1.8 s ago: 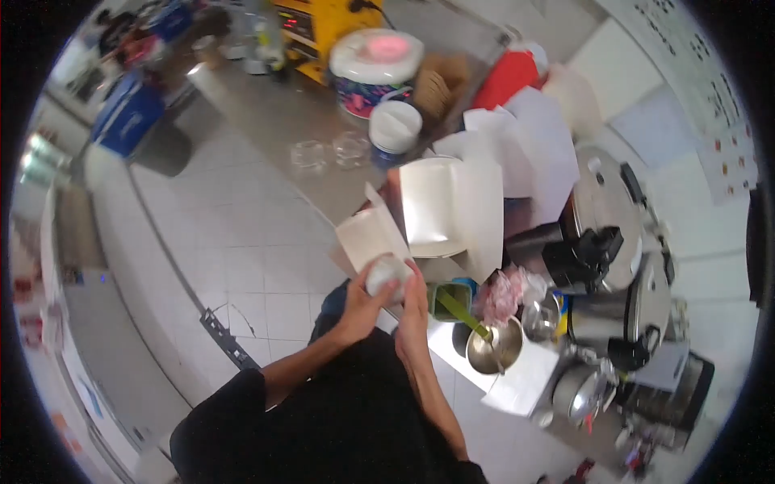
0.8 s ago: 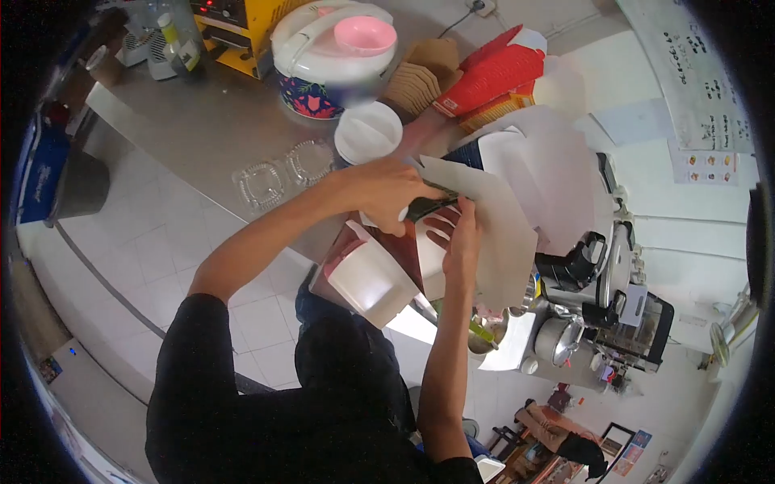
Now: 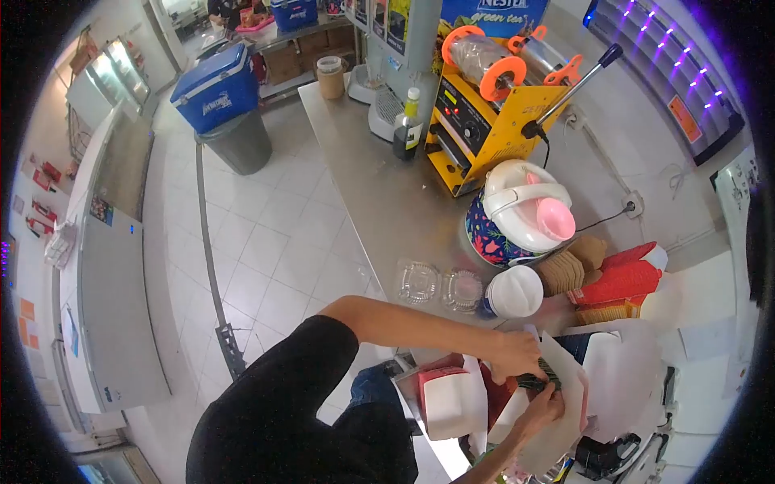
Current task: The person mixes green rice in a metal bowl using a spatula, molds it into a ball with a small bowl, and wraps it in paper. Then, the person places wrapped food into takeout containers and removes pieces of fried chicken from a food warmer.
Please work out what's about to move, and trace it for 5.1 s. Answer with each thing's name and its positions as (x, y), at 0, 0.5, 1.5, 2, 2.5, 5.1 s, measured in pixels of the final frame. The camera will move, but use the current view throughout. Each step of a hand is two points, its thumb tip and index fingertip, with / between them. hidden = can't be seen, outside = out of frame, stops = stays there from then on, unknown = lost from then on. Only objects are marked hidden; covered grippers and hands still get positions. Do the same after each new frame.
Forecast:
large red and white takeout box: (559, 409) (559, 409) (549, 431) (552, 472) outside outside
small green and white takeout box: (539, 378) (533, 386) (526, 388) (565, 444) outside outside
left hand: (497, 371)/(540, 375) (495, 385)/(538, 382) (493, 390)/(538, 383) (502, 389)/(556, 358) outside outside
right hand: (553, 379)/(548, 373) (547, 387)/(545, 382) (539, 394)/(526, 389) (578, 459)/(576, 448) outside outside

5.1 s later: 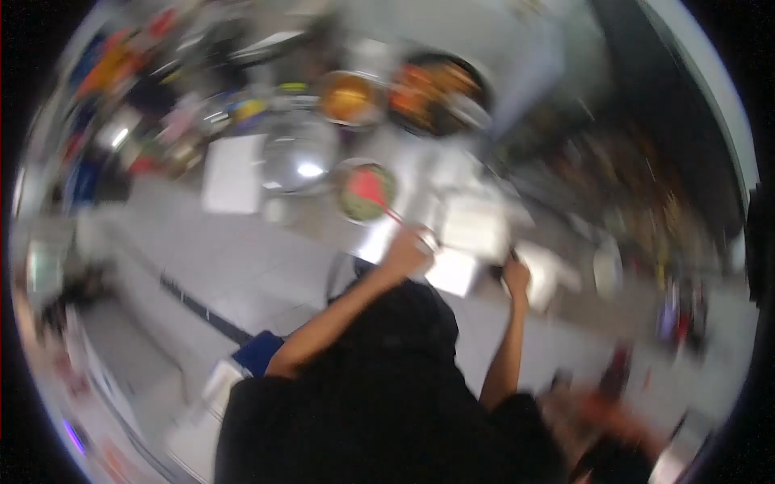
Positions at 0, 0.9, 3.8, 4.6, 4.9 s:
white paper-wrapped rice ball: (425, 242) (526, 263) hidden (516, 238) (516, 238)
small green and white takeout box: (541, 273) (535, 241) stops
left hand: (431, 249)/(426, 239) (506, 237)/(506, 234) unknown
right hand: (509, 254)/(507, 258) (515, 252)/(522, 242) (34, 273)/(40, 269) (290, 282)/(293, 288) (379, 197)/(393, 203)

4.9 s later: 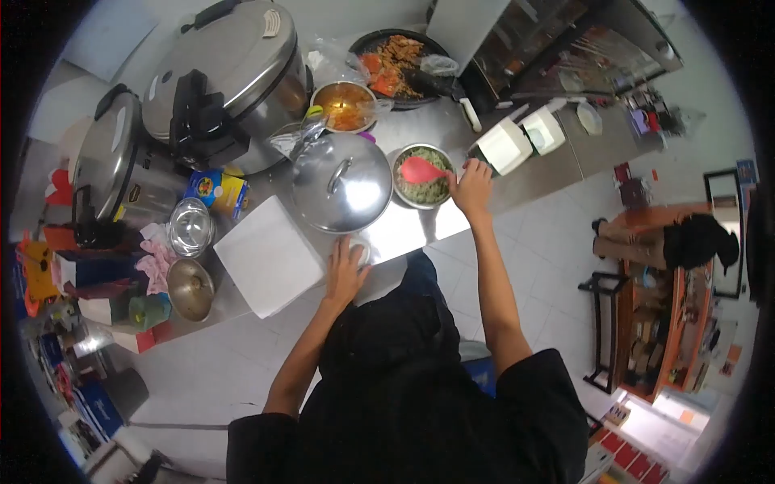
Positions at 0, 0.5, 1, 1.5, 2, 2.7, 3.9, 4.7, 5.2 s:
small white bowl: (357, 252) (417, 219) (427, 221) (434, 213) (436, 210) (439, 205) (438, 210) (442, 166) (436, 170)
pink rice spatula: (423, 171) (429, 153) (460, 167) (448, 168) (449, 179) (450, 183) (451, 188) (479, 150) (475, 152)
metal bowl of green rice: (423, 177) (423, 177) (438, 186) (449, 177) (453, 174) (459, 168) (474, 151) stops
left hand: (368, 266)/(360, 242) (410, 204)/(401, 190) (412, 202)/(405, 195) (419, 192)/(416, 190) (420, 187)/(425, 182) (419, 186)/(439, 185) (436, 184)/(414, 176) (435, 144)/(446, 147) (425, 154)/(443, 150)
right hand: (453, 168)/(469, 163) (451, 165)/(447, 151) (478, 190)/(475, 172) (467, 185)/(464, 173) (473, 193)/(466, 174) (471, 194)/(465, 182) (459, 187)/(457, 191) (494, 158)/(493, 157) (497, 165)/(489, 164)

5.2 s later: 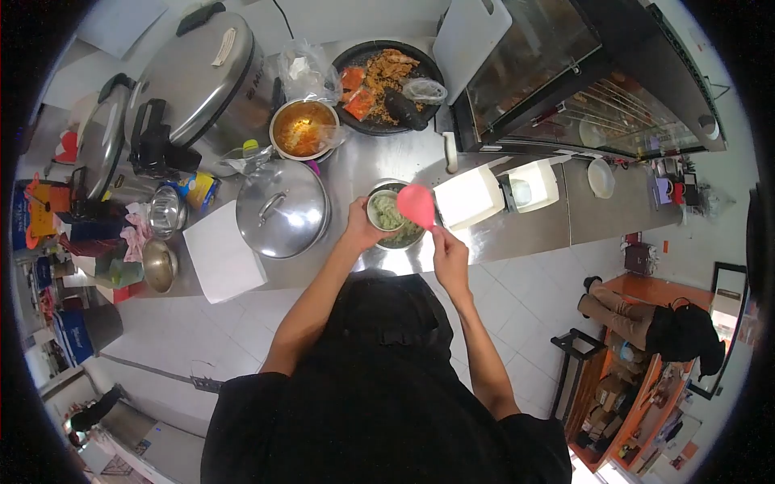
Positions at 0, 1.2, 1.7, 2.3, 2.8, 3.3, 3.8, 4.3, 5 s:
small white bowl: (385, 211) (356, 229) (396, 206) (384, 217) (362, 222) (365, 226) (355, 230) (355, 233) (382, 208)
pink rice spatula: (417, 207) (413, 225) (400, 209) (400, 218) (411, 217) (386, 214) (403, 207) (394, 219) (400, 204)
molded green rice ball: (386, 212) (357, 229) (395, 206) (382, 217) (364, 221) (365, 226) (355, 230) (356, 233) (382, 210)
left hand: (370, 195)/(394, 192) (334, 212)/(350, 205) (380, 187)/(403, 188) (370, 196)/(393, 197) (345, 199)/(357, 198) (347, 205)/(364, 205) (336, 212)/(356, 213) (335, 216)/(352, 213) (366, 189)/(390, 190)
right hand: (435, 229)/(431, 223) (424, 234)/(421, 228) (412, 242)/(416, 215) (416, 235)/(418, 239) (429, 229)/(434, 236) (394, 226)/(399, 222) (415, 220)/(417, 212) (408, 229)/(408, 226) (415, 228)/(417, 216)

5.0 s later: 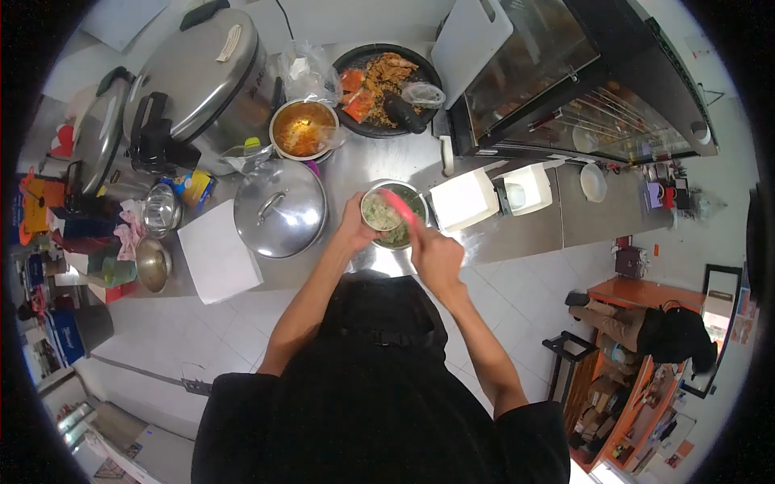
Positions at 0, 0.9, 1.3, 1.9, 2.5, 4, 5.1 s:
small white bowl: (380, 209) (371, 215) (365, 226) (317, 293) (273, 303) (236, 281) (293, 280)
pink rice spatula: (398, 206) (384, 214) (390, 226) (392, 214) stops
molded green rice ball: (380, 211) (372, 215) (369, 224) (320, 290) (279, 300) (194, 260) (194, 260)
left hand: (365, 189)/(388, 191) (356, 194)/(373, 190) (350, 205)/(369, 200) (305, 283)/(323, 271) (215, 289)/(211, 283) (211, 295)/(213, 291) (214, 293)/(214, 291)
right hand: (415, 228)/(417, 216) (391, 236)/(392, 244) (395, 254)/(392, 258) (389, 250)/(389, 241) (279, 276)/(265, 285) (240, 286)/(240, 258) (220, 294)/(215, 275)

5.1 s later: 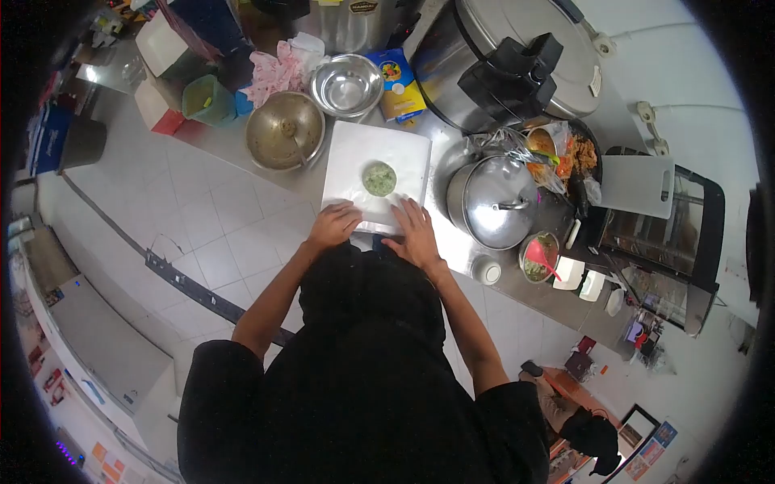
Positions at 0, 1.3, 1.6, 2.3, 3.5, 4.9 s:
left hand: (358, 219)/(357, 216) (348, 215)/(348, 212) (348, 214)/(347, 211) (347, 218)/(347, 216) (381, 215)/(387, 185) (395, 185)/(399, 165)
right hand: (387, 231)/(396, 209) (414, 193)/(427, 174) (426, 199)/(427, 192) (422, 197)/(424, 177) (417, 158)/(424, 138) (422, 161)/(431, 147)

